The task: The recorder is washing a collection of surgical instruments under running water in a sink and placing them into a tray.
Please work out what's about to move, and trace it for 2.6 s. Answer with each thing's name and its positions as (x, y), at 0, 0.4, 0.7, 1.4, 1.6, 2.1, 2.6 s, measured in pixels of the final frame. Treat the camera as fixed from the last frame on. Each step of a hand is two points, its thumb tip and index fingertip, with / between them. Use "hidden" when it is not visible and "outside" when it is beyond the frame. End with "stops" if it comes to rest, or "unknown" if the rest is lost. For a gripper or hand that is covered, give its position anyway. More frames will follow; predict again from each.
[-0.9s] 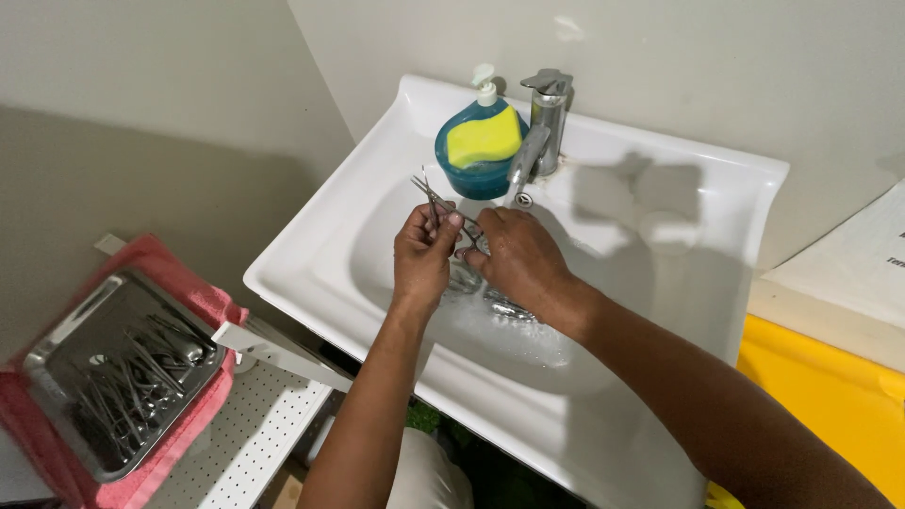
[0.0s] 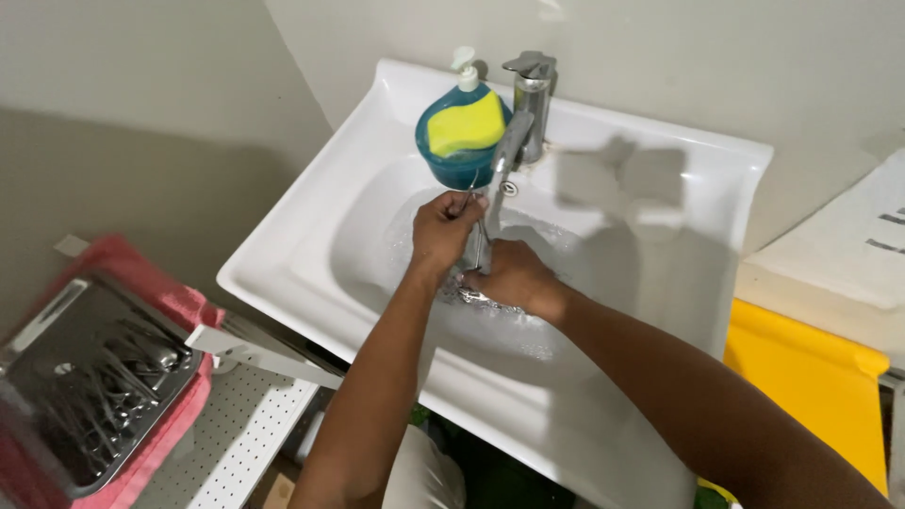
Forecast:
steel surgical scissors: (475, 229) (480, 230) (474, 222) (446, 211) (443, 208) (443, 227) (190, 283)
left hand: (483, 203)/(479, 209) (489, 215)/(485, 202) (482, 209)/(479, 198) (442, 204)/(437, 196) (423, 204)/(433, 193) (441, 221)/(442, 204) (150, 298)/(131, 280)
right hand: (467, 282)/(480, 268) (468, 277)/(469, 264) (462, 276)/(470, 268) (467, 249)/(466, 231) (467, 252)/(467, 242) (449, 258)/(453, 235) (222, 289)/(205, 277)

